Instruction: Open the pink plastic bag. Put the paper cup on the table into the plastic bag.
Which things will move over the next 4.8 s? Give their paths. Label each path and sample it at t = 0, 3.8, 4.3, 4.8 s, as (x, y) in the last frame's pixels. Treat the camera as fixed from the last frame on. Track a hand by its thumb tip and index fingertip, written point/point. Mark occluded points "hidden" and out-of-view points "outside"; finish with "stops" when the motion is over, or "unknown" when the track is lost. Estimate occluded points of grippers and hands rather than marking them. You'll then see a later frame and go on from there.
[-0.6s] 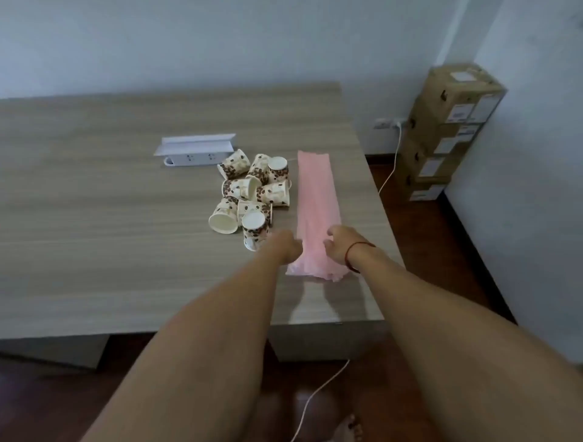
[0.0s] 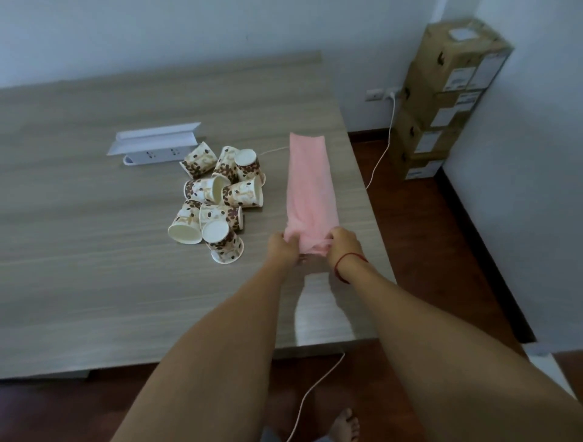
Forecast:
pink plastic bag: (311, 193) (305, 236) (294, 247) (309, 236)
patterned paper cup: (222, 242) (222, 242) (226, 227) (296, 203)
left hand: (296, 232)/(290, 240) (259, 208)/(253, 205) (228, 220)/(207, 215) (291, 188)/(287, 202)
right hand: (333, 241)/(328, 242) (308, 203)/(310, 201) (293, 209)/(299, 212) (323, 181)/(335, 179)

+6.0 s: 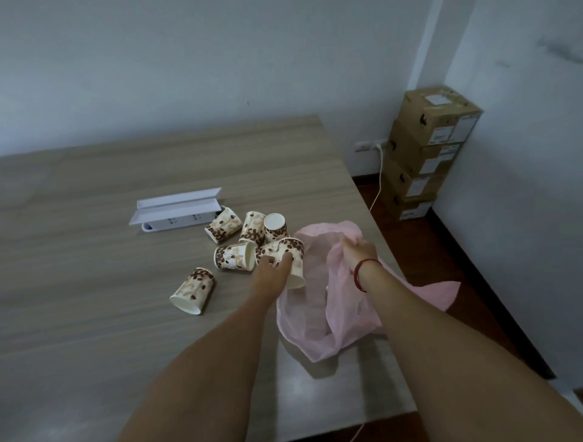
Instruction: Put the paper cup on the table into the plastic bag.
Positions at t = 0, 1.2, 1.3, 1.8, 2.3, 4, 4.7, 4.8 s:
pink plastic bag: (342, 292) (313, 286) (313, 285) (313, 286) (359, 302) (361, 292) (328, 282) (326, 281)
patterned paper cup: (193, 291) (160, 262) (164, 262) (228, 246) (347, 284) hidden hidden hidden
patterned paper cup: (269, 253) (269, 253) (269, 253) (269, 253) (269, 253) (334, 288) hidden hidden
left hand: (290, 254)/(279, 264) (171, 283)/(156, 264) (181, 278)/(158, 268) (246, 235)/(226, 235) (334, 256)/(346, 277) (355, 258)/(359, 266) (284, 229)/(282, 213) (283, 227)/(281, 215)
right hand: (343, 237)/(345, 242) (300, 236)/(300, 241) (299, 237)/(299, 241) (327, 235)/(326, 238) (382, 238)/(378, 239) (376, 218)/(374, 220) (331, 214)/(329, 221) (328, 212)/(328, 221)

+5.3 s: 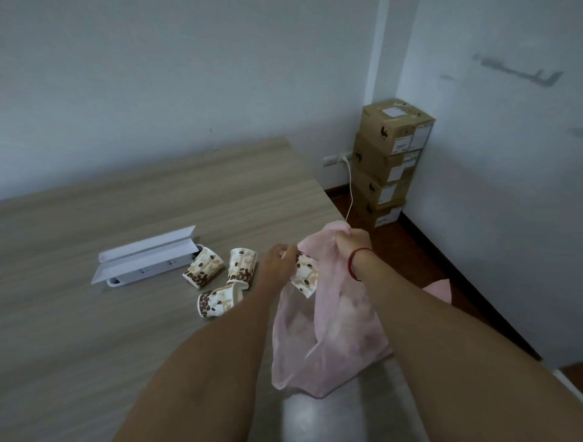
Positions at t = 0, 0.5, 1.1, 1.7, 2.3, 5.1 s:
pink plastic bag: (335, 319) (361, 321) (322, 320) (328, 323) (331, 322) (338, 311)
patterned paper cup: (303, 274) (330, 294) (294, 278) (294, 278) (294, 278) hidden
patterned paper cup: (220, 301) (220, 301) (228, 301) (259, 297) (281, 263) hidden
patterned paper cup: (241, 267) (241, 267) (241, 267) (241, 267) (241, 267) (305, 305)
left hand: (293, 246)/(297, 255) (326, 258)/(337, 272) (238, 282)/(211, 294) (249, 307)/(241, 288) (291, 276)/(268, 262) (313, 271)/(320, 277)
right hand: (338, 233)/(340, 234) (367, 234)/(362, 235) (300, 254)/(295, 258) (313, 258)/(312, 260) (322, 241)/(321, 243) (314, 236)/(319, 236)

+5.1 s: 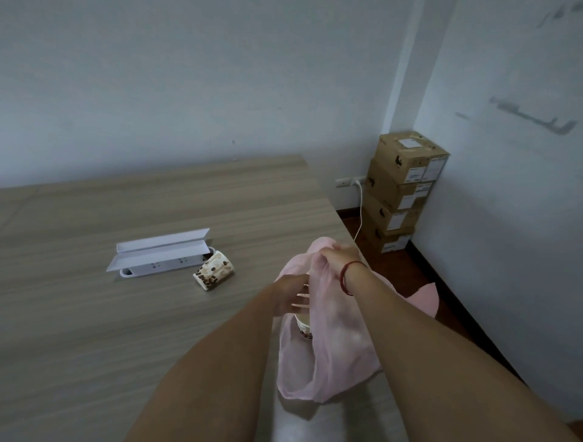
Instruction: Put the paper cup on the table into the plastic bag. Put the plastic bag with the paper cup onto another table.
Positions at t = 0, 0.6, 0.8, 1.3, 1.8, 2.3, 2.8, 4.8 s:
pink plastic bag: (337, 324) (315, 315) (313, 316) (313, 321) (340, 318) (340, 320) (328, 315) outside
patterned paper cup: (214, 271) (214, 263) (217, 269) (267, 270) (314, 293) hidden hidden hidden
left hand: (317, 283)/(323, 289) (230, 271)/(214, 259) (225, 279)/(209, 261) (270, 256)/(265, 265) (329, 268)/(329, 281) (319, 280)/(327, 276) (291, 313)/(279, 314) outside
right hand: (321, 249)/(326, 250) (283, 259)/(284, 264) (280, 263)/(280, 268) (301, 254)/(301, 258) (347, 244)/(342, 244) (340, 246)/(340, 246) (318, 246)/(318, 247) outside

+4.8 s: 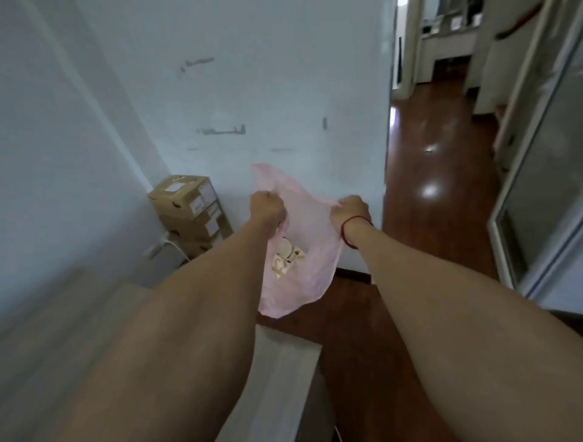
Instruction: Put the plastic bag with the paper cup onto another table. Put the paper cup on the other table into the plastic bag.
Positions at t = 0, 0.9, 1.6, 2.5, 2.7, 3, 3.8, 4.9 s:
pink plastic bag: (296, 246) outside hidden hidden hidden hidden hidden hidden
left hand: (272, 195)/(283, 205) outside unknown
right hand: (338, 210)/(334, 210) outside unknown

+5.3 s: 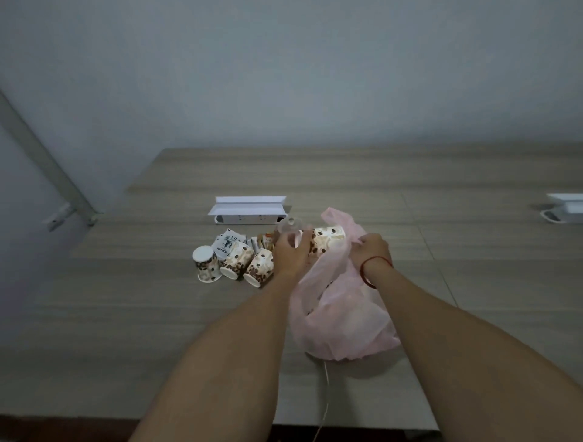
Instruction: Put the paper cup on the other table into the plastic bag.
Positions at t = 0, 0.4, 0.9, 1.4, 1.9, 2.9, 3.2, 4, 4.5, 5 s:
pink plastic bag: (342, 296) (357, 305) (354, 300) (340, 306) (338, 302) (336, 311) (318, 315) (324, 313) (317, 312) (303, 312)
patterned paper cup: (323, 241) (323, 226) (341, 244) (314, 217) (328, 269) hidden hidden hidden hidden hidden
patterned paper cup: (261, 267) (261, 267) (261, 267) (261, 267) (261, 267) (261, 267) (257, 259) (272, 247) (316, 302) hidden
left hand: (309, 228)/(302, 238) (313, 230)/(319, 242) (326, 239)/(334, 257) (298, 223)/(318, 228) (331, 262)/(319, 270) (300, 273)/(303, 283) (257, 261)/(256, 253) (270, 254)/(260, 253) (307, 280)/(317, 293) (241, 256)/(243, 255)
right hand: (358, 244)/(358, 247) (376, 249)/(369, 253) (376, 229)/(370, 235) (338, 237)/(335, 240) (364, 234)/(357, 233) (328, 255)/(327, 267) (317, 256)/(320, 268) (322, 246)/(321, 257) (332, 242)/(333, 251) (297, 251)/(298, 262)

